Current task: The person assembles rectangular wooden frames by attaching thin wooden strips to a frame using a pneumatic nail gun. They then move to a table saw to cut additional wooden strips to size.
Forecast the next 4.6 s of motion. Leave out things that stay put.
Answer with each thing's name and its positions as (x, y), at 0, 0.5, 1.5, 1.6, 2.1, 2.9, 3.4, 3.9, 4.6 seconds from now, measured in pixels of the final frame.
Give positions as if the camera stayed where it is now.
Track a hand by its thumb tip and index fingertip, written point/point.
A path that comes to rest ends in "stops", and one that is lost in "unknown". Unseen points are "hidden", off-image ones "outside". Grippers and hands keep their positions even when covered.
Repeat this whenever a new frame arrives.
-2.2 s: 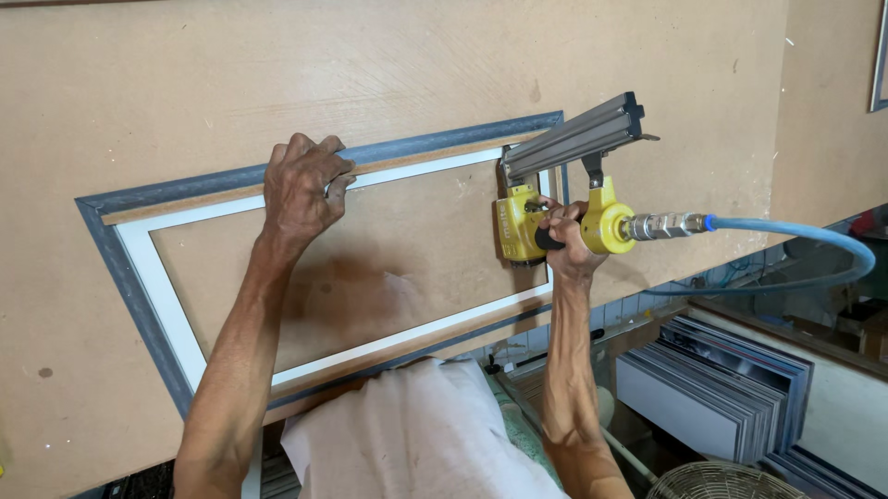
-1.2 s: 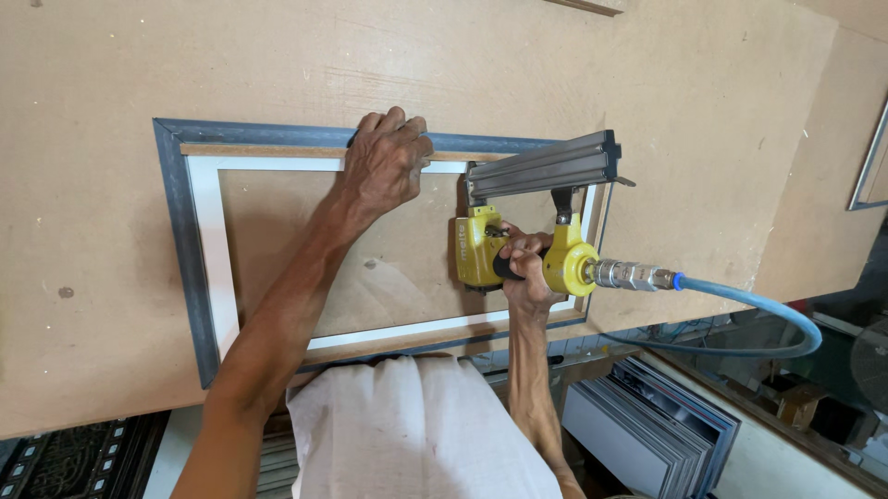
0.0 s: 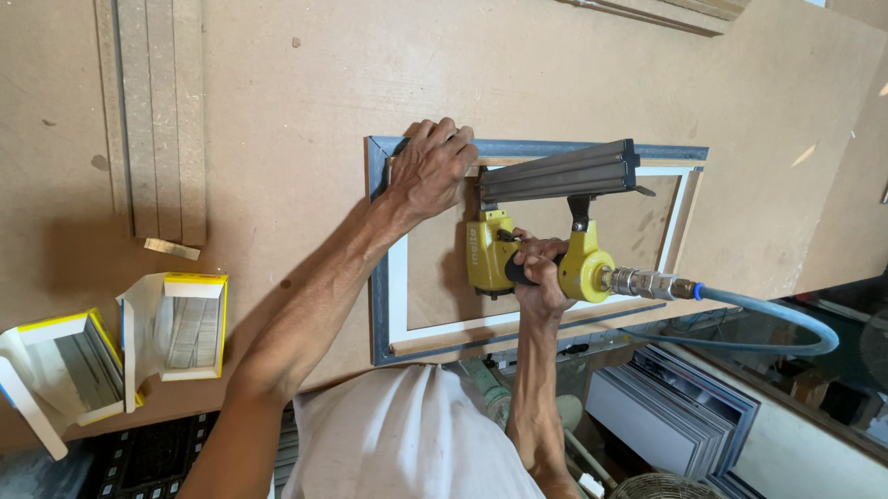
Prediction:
yellow pneumatic nail gun: (544, 233) (593, 207) (555, 166) (559, 169) (564, 181) (536, 156) (544, 158) (465, 125) (457, 133)
gray and white glazed frame: (534, 249) (518, 246) (518, 246) (518, 246) (518, 246) (518, 246) (518, 246) (481, 245) (473, 232)
short wooden strip: (139, 118) (139, 118) (12, 15) (4, 10) (34, 76) (304, 251) (342, 248) (355, 254) (359, 241)
left hand: (451, 159)/(466, 156) (419, 137)/(426, 120) (8, 52)/outside outside (24, 37)/(8, 21) (292, 234)/(291, 226) (329, 215)/(327, 206) (344, 220)/(336, 216) (354, 206)/(349, 201)
right hand: (535, 265)/(549, 254) (591, 225)/(599, 212) (555, 176)/(561, 173) (557, 178)/(563, 177) (560, 192)/(568, 188) (532, 168)/(544, 163) (543, 173)/(552, 166) (491, 154)/(494, 157) (488, 161)/(493, 164)

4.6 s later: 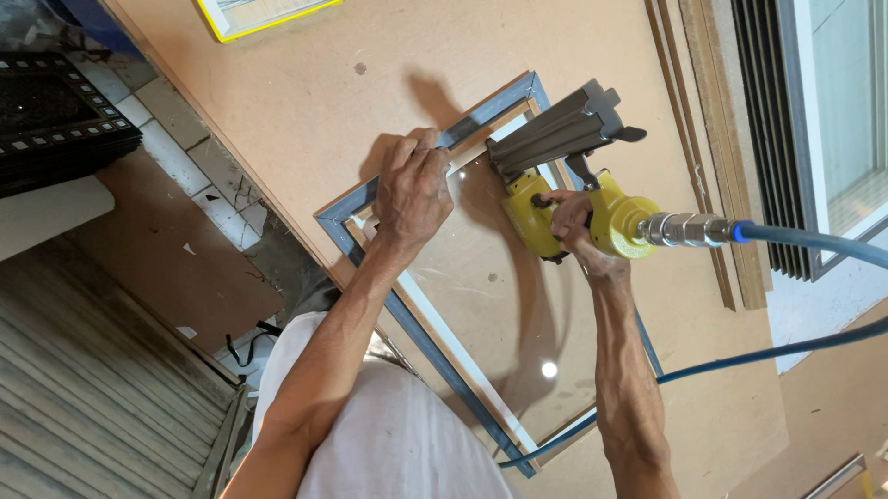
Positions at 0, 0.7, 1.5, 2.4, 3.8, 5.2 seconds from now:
yellow pneumatic nail gun: (572, 191) (509, 226) (611, 449) outside stops
gray and white glazed frame: (493, 270) (508, 277) (514, 280) (533, 282) hidden hidden
short wooden strip: (444, 166) (432, 165) (471, 184) (471, 184) hidden hidden
left hand: (440, 161)/(444, 154) (398, 194)/(406, 177) (366, 173)/(373, 127) (491, 230)/(505, 213) unknown
right hand: (568, 231)/(573, 234) (509, 258)/(511, 267) (591, 465)/(605, 467) (488, 404)/(495, 396) outside (623, 366)/(616, 354)

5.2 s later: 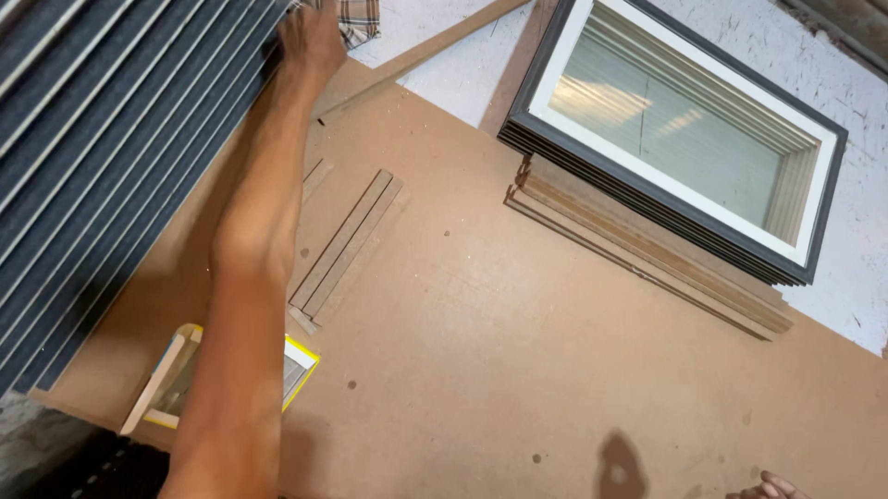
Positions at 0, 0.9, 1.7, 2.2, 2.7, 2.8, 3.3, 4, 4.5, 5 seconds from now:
gray and white glazed frame: (680, 128) (680, 128) (675, 131) (704, 145) (520, 339) (500, 389) (566, 429) stops
extra-long wooden stick: (423, 53) (435, 58) (415, 119) stops
left hand: (339, 16)/outside (385, 100)/(385, 89) (508, 123)/(493, 112) unknown
right hand: (723, 433)/(710, 421) (730, 454)/(720, 434) (812, 278)/(820, 284) (845, 228)/(844, 270) (685, 497)/outside outside outside outside outside outside

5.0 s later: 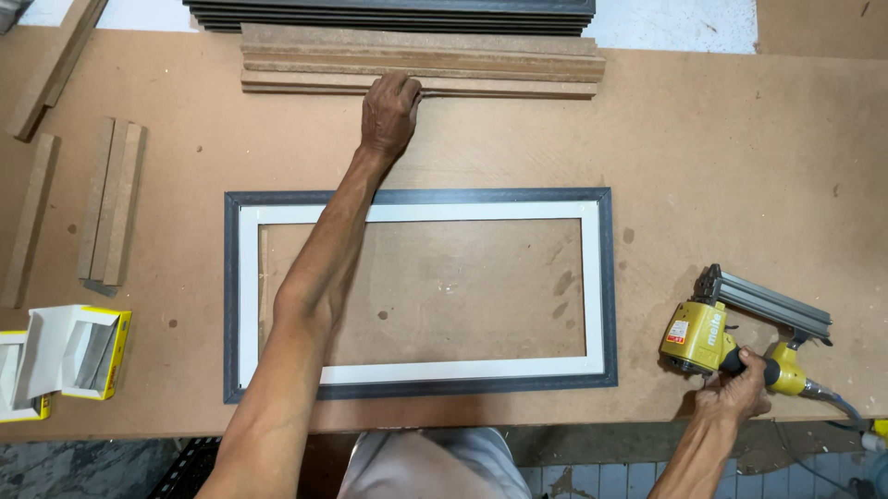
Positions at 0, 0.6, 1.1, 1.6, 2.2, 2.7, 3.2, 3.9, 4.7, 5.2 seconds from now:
yellow pneumatic nail gun: (738, 338) (737, 339) (682, 325) (631, 311) (734, 302) (737, 304) (736, 303) (738, 308) (629, 257) (605, 247)
long wooden strip: (423, 67) (423, 67) hidden hidden (431, 61) (425, 73) (421, 138) (422, 213) (423, 217) (413, 221)
left hand: (427, 82)/(424, 77) (348, 136)/(344, 137) outside (127, 498)/outside (441, 105)/(439, 60) (432, 94)/(439, 65) (430, 143)/(429, 134) (438, 213)/(448, 203) (494, 218)/(498, 215) (495, 223)/(501, 216)

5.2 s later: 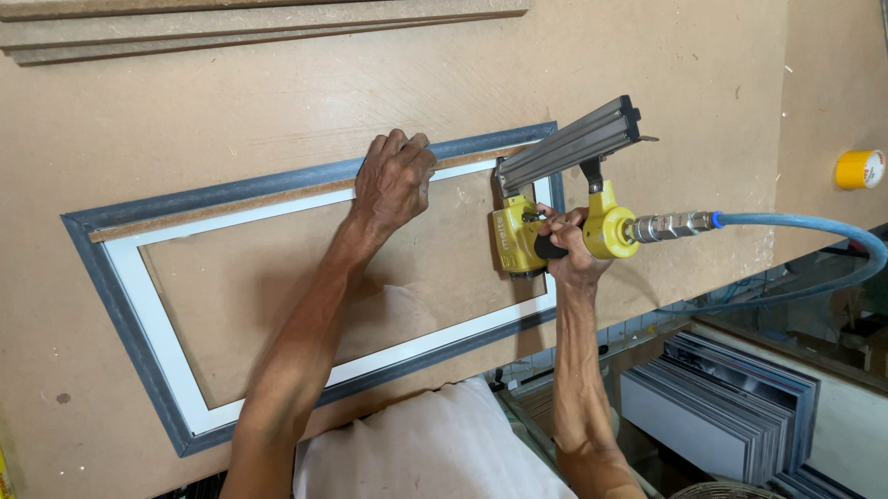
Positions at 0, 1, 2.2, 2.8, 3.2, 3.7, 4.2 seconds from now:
yellow pneumatic nail gun: (563, 208) (459, 227) (259, 279) (371, 289) (394, 249) (398, 235) (391, 254)
long wooden strip: (330, 190) (329, 185) (352, 176) (330, 164) stops
short wooden strip: outside outside outside outside outside (85, 350) (140, 320)
left hand: (423, 171)/(429, 162) (367, 173)/(370, 176) (263, 189)/(270, 194) outside outside (109, 318)/(92, 308) (158, 300)/(133, 286)
right hand: (564, 228)/(571, 222) (485, 241)/(492, 233) (375, 284)/(377, 279) (460, 250)/(458, 241) (422, 221)/(426, 216) (416, 212)/(417, 204) (421, 224)/(423, 217)

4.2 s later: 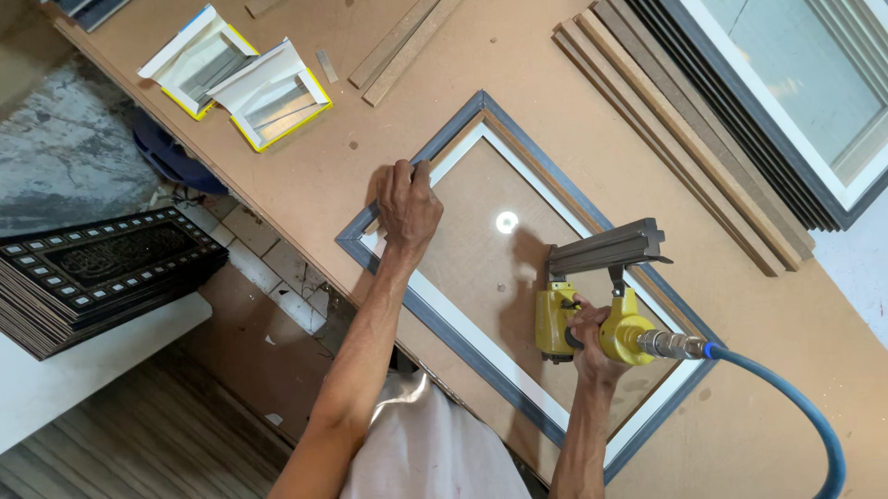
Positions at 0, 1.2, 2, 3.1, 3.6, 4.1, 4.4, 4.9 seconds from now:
yellow pneumatic nail gun: (597, 305) (542, 172) (491, 222) outside outside outside outside outside
gray and white glazed frame: (527, 284) (527, 284) (527, 284) (510, 179) (720, 361) (528, 308) stops
short wooden strip: (420, 177) (440, 189) (460, 183) (656, 414) stops
long wooden strip: (688, 139) (688, 139) (688, 139) (688, 139) (688, 139) (688, 139) (707, 125) (611, 246)
left hand: (417, 180)/(423, 162) (437, 188)/(437, 174) (411, 216)/(409, 205) outside (886, 365)/(886, 369) (734, 194)/(745, 197) (697, 142)/(701, 147) (591, 245)/(602, 247)
right hand: (584, 318)/(596, 315) (551, 209)/(558, 212) (504, 253)/(506, 256) outside outside outside outside outside

